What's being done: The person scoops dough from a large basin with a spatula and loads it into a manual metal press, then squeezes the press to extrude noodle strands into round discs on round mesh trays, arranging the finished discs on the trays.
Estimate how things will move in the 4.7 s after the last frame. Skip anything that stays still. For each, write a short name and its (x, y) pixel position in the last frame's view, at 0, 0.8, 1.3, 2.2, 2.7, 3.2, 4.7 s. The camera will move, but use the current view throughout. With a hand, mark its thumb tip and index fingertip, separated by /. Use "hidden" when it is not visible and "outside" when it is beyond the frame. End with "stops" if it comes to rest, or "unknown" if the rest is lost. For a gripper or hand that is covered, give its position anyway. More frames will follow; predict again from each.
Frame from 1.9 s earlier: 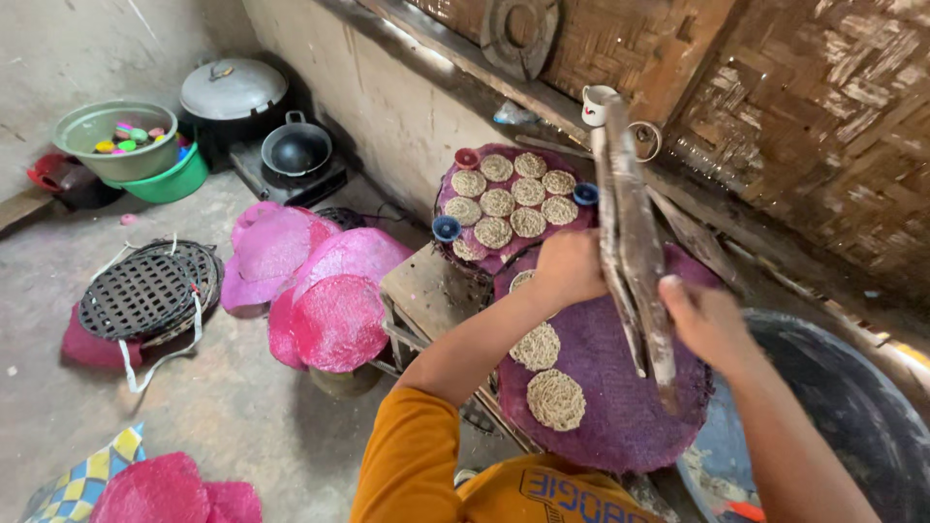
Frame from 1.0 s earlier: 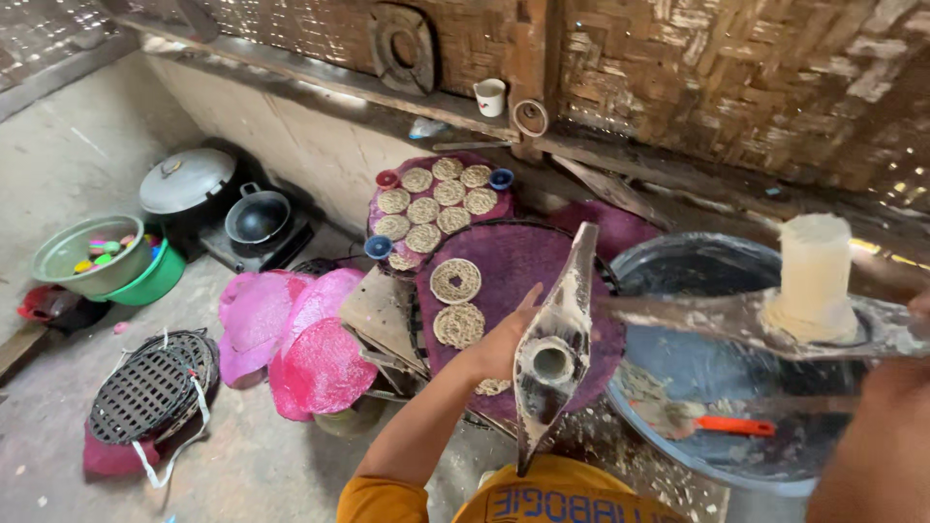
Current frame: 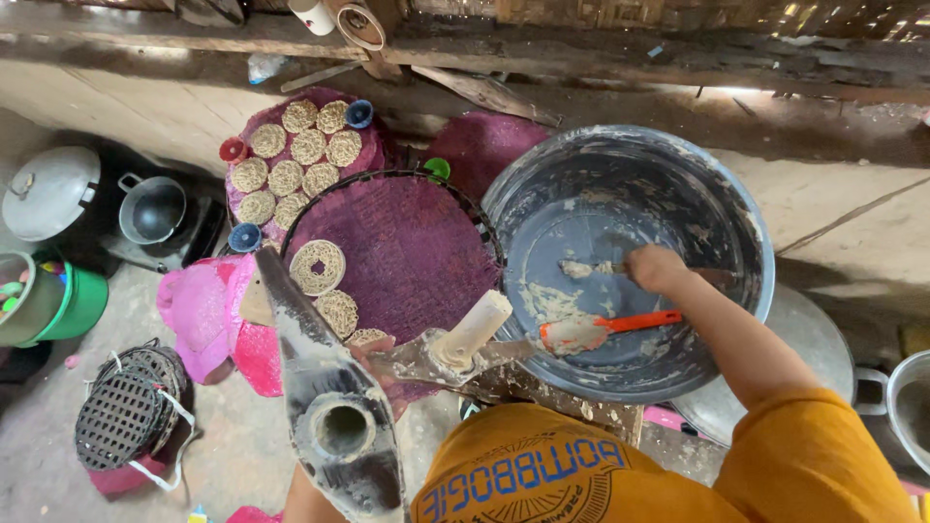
manual noodle press with plunger: (341, 407) (336, 426) (346, 431) (305, 427) (309, 417) (330, 427) (354, 415)
orange plastic spatula: (599, 328) (603, 306) (660, 330) (598, 346) (577, 281) (575, 307) (561, 294)
long wooden dough stick: (639, 269) (663, 270) stops
left hand: (396, 372)/(381, 364) (398, 396)/(386, 377) (405, 402)/(397, 377) (410, 407)/(405, 373) (412, 410)/(407, 372) (411, 420)/(407, 378) (399, 415)/(384, 363)
right hand: (606, 267)/(614, 268) (629, 318)/(612, 304) (693, 326)/(659, 321) (621, 344)/(617, 354) (595, 289)/(585, 285) (609, 315)/(586, 311) (569, 305)/(573, 292)

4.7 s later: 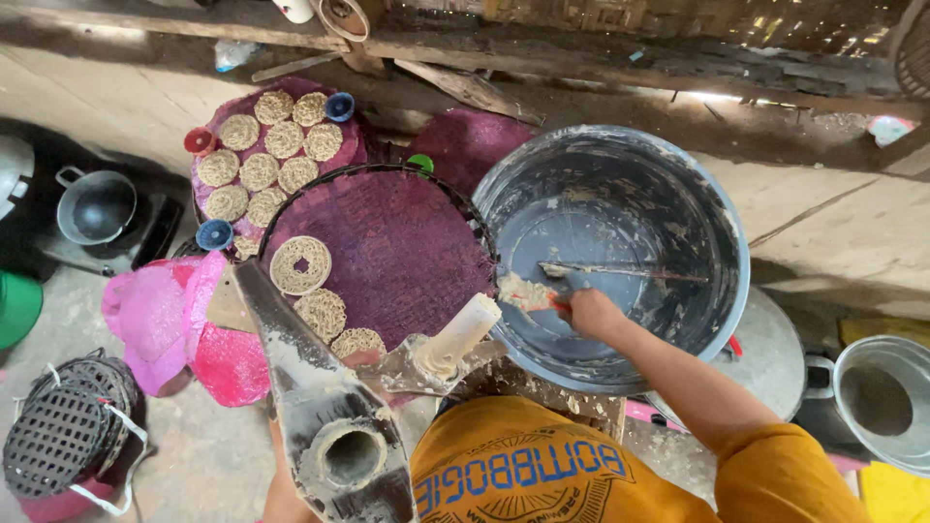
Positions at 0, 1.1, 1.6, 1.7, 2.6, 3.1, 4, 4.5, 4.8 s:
manual noodle press with plunger: (343, 424) (517, 302) (507, 322) (505, 325) (472, 319) (464, 291) (472, 288) (498, 300) (474, 315)
orange plastic spatula: (538, 298) (555, 259) (556, 300) (558, 301) (506, 282) (578, 282) (607, 259) (522, 254) (512, 272)
left hand: (388, 422)/(371, 371) (533, 307)/(512, 248) (518, 319)/(516, 270) (515, 319)/(513, 272) (505, 308)/(504, 271) (486, 280)/(491, 246) (497, 265)/(505, 225) (536, 291)/(537, 255) (513, 305)/(508, 248)
right hand: (546, 308)/(548, 296) (585, 294)/(556, 305) (589, 337)/(584, 324) (591, 340)/(586, 329) (552, 334)/(541, 308) (629, 335)/(621, 302) (595, 319)/(636, 270) (547, 310)/(555, 282) (552, 331)/(550, 299)

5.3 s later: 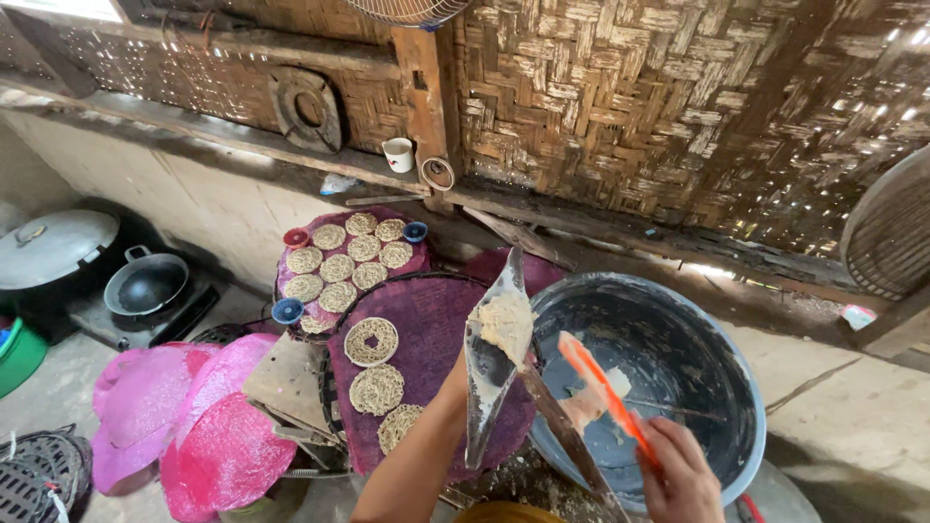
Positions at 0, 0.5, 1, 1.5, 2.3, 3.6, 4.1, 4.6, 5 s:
manual noodle press with plunger: (496, 352) (550, 375) (510, 349) (543, 367) (537, 362) (449, 369) (365, 426) (363, 447) (370, 457)
orange plastic spatula: (607, 395) (613, 360) (581, 414) (620, 376) (599, 355) (619, 431) (584, 424) (600, 447) (600, 447)
long wooden dough stick: (671, 410) (671, 410) (671, 410) (671, 410) (671, 410) (671, 410) (671, 410) (666, 391) (701, 415)
left hand: (533, 326)/(539, 311) (573, 378)/(573, 346) (555, 326)/(555, 318) (565, 366)/(568, 337) (546, 333)/(558, 314) (491, 359)/(489, 340) (420, 440)/(411, 407) (423, 468)/(407, 434) (424, 478)/(407, 439)
right hand: (641, 451)/(638, 426) (618, 428)/(611, 405) (623, 460)/(620, 432) (630, 435)/(610, 426) (617, 422)/(623, 382) (640, 451)/(623, 410) (604, 444)/(579, 402) (648, 408)/(632, 407) (679, 435)/(679, 436)

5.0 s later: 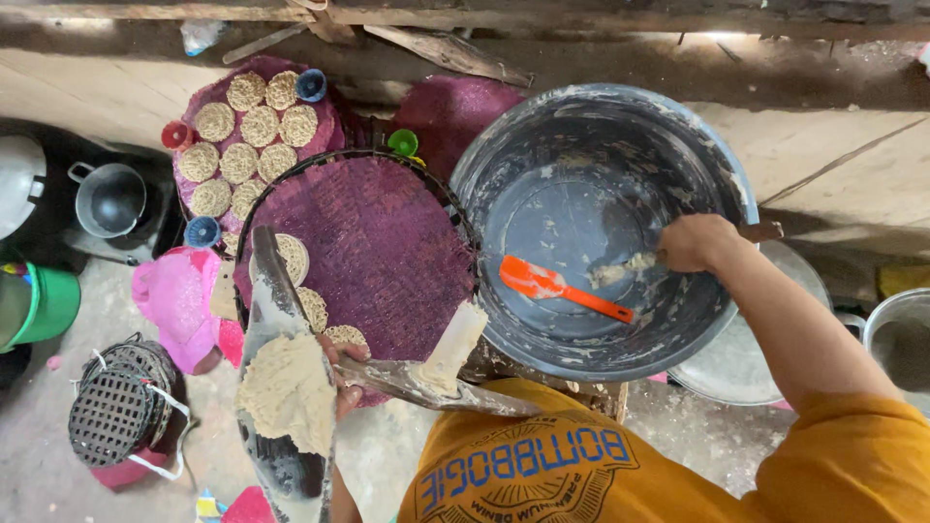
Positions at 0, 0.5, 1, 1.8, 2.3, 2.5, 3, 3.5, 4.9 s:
manual noodle press with plunger: (291, 395) (410, 337) (455, 289) (451, 285) (474, 288) (464, 277) (460, 268) (458, 276) (462, 242)
long wooden dough stick: (676, 254) (585, 287) (511, 368) (538, 301) (554, 323) (494, 440) (561, 291) (533, 338) (534, 281)
left hand: (361, 392)/(329, 365) (432, 346)/(413, 293) (455, 270)/(430, 231) (458, 284)/(440, 232) (478, 288)/(474, 253) (466, 277)/(463, 243) (461, 260)/(455, 229) (467, 275)/(459, 237) (468, 237)/(456, 201)
right hand: (660, 261)/(662, 260) (621, 295)/(605, 269) (559, 329)/(549, 304) (594, 304)/(575, 286) (565, 311)/(535, 248) (495, 335)/(445, 314) (628, 291)/(622, 227) (508, 312)/(466, 287) (545, 269)/(552, 249)

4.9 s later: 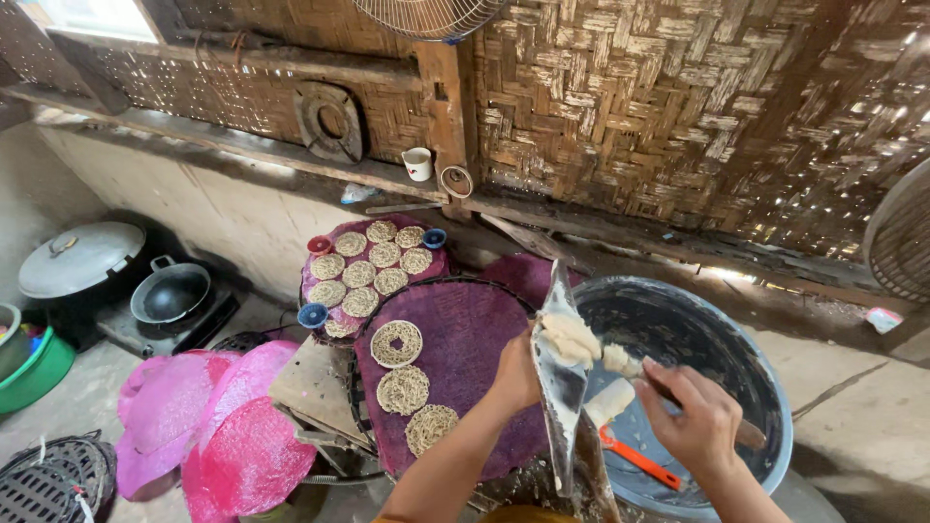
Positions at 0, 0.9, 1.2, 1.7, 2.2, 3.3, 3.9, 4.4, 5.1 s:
manual noodle press with plunger: (561, 363) (412, 356) (370, 397) (365, 418) (408, 389) (346, 371) (378, 318) (421, 308) (420, 323)
long wooden dough stick: (651, 378) (664, 387) (636, 416) (650, 420) (669, 448) stops
left hand: (568, 359)/(561, 330) (462, 370)/(449, 328) (397, 417)/(384, 400) (388, 457)/(375, 447) (429, 437)/(418, 416) (384, 419)/(392, 388) (267, 261)/(334, 212) (340, 218)/(372, 188) (327, 238)/(346, 236)
right hand: (642, 386)/(651, 368) (661, 394)/(666, 376) (624, 419)/(621, 398) (648, 423)/(640, 413) (607, 420)/(529, 490) (363, 457)/(352, 388) (457, 407)/(445, 368) (490, 337)/(472, 360) (462, 360)/(466, 391)

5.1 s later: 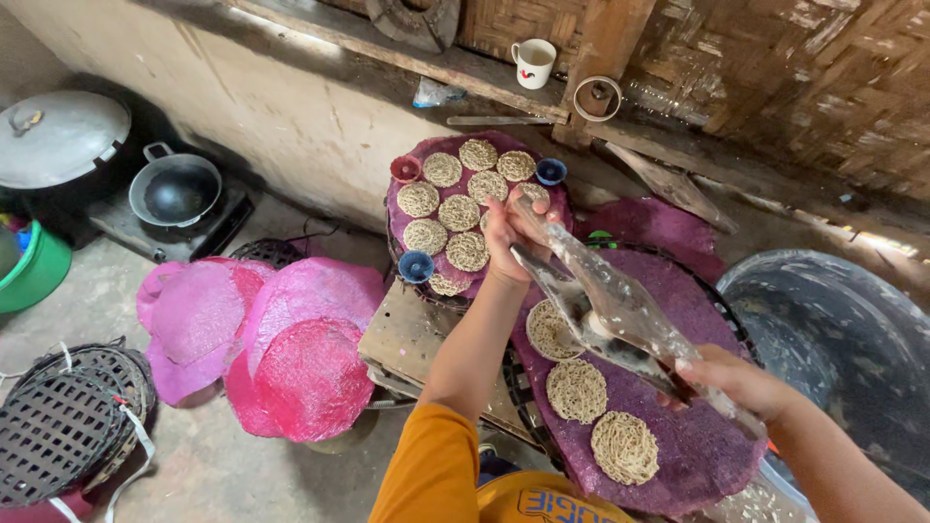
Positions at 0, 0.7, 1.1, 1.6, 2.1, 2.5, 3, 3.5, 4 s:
manual noodle press with plunger: (618, 312) (477, 307) (405, 370) (445, 438) (538, 437) (745, 389) (757, 400) (720, 389) (747, 395)
white ring mold: (554, 328) (555, 329) (555, 327) (666, 400) (670, 418) (679, 422) stops
left hand: (482, 180)/(517, 182) (519, 308)/(503, 270) (464, 366)/(449, 315) (522, 441)/(506, 374) (583, 428)/(550, 365) (731, 445)/(726, 339) (627, 245)/(691, 226) (589, 246)/(643, 227) (623, 246)/(669, 244)
right hand: (669, 361)/(647, 386) (571, 306)/(576, 295) (566, 309)/(578, 308) (698, 387)/(704, 384) (707, 409)/(702, 390) (838, 465)/(741, 433) (835, 414)/(767, 450) (771, 416)/(739, 444) (811, 433)/(791, 460)

